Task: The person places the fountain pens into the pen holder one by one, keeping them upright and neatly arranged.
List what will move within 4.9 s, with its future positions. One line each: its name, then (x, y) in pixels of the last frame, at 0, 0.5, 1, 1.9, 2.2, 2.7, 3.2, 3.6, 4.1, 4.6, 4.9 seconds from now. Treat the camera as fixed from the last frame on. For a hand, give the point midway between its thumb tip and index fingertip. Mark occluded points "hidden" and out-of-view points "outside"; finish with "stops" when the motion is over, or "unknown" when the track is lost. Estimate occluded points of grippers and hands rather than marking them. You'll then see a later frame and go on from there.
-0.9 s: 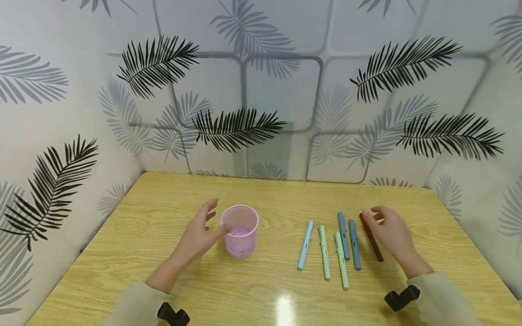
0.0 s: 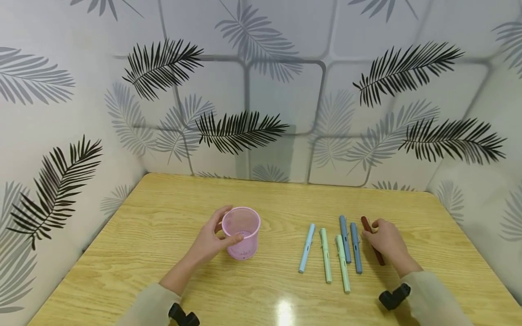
dark red fountain pen: (373, 241) (372, 240) (374, 238) (374, 227) (366, 222) (356, 215) (341, 209) (330, 207) (318, 202) (299, 202) (287, 205)
right hand: (361, 224) (360, 227) (362, 223) (363, 212) (357, 207) (348, 202) (336, 199) (325, 196) (314, 193) (296, 192) (287, 195)

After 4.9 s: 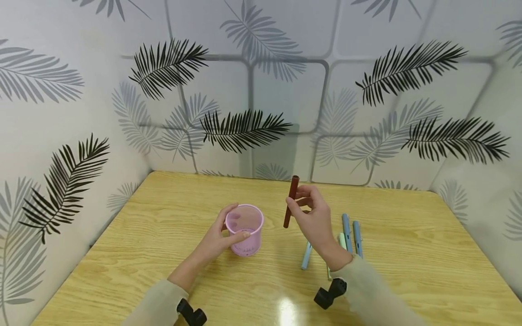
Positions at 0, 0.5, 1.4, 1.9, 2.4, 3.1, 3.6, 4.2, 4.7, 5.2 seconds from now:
dark red fountain pen: (290, 202) (276, 197) (263, 211) (250, 221) stops
right hand: (290, 193) (276, 189) (267, 201) (265, 208) (274, 207) (286, 208) (293, 210) (297, 211) (309, 214) (326, 213)

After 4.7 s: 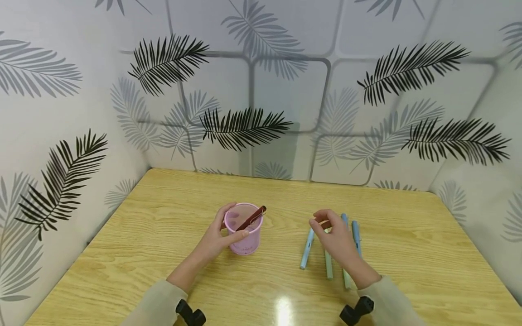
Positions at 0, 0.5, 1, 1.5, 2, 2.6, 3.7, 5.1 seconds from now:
dark blue fountain pen: (358, 243) (358, 243) (358, 243) (358, 243) (358, 246) (359, 246) (360, 236) (321, 215)
right hand: (309, 214) (326, 213) (343, 213) (352, 222) (350, 227) (351, 233) (352, 219) (317, 200)

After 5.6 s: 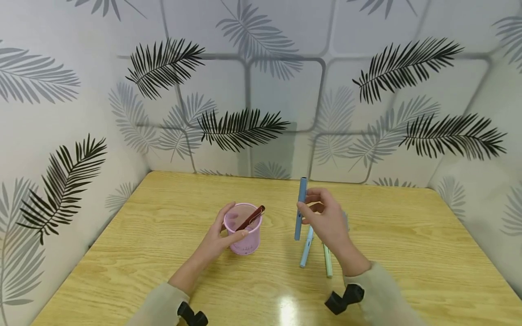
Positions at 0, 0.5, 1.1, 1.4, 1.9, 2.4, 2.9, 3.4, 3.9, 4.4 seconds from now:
dark blue fountain pen: (300, 209) (284, 203) (270, 199) (263, 208) (257, 218) (242, 212) stops
right hand: (299, 196) (285, 193) (273, 192) (266, 199) (266, 207) (273, 207) (281, 207) (289, 206) (302, 210) (320, 209)

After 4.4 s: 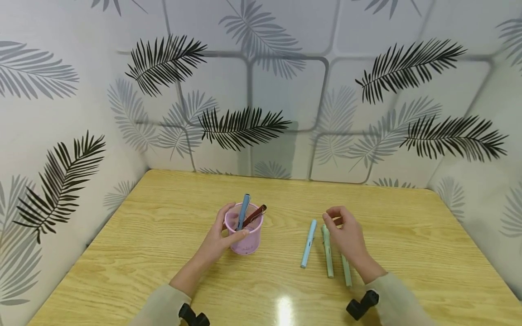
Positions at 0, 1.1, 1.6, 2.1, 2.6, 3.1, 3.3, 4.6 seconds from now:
dark blue fountain pen: (348, 235) (348, 235) (348, 235) (346, 235) (348, 235) (350, 234) (350, 235) (327, 225)
right hand: (321, 209) (344, 215) (341, 215) (338, 218) (340, 215) (341, 214) (342, 214) (322, 202)

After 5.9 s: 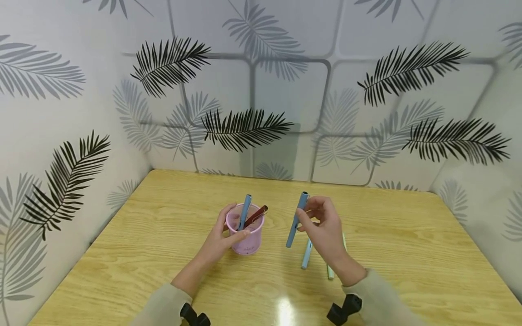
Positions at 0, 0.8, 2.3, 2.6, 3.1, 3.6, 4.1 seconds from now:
dark blue fountain pen: (297, 219) (281, 205) (252, 229) stops
right hand: (300, 203) (287, 192) (273, 205) (276, 207) (281, 212) (290, 214) (302, 214)

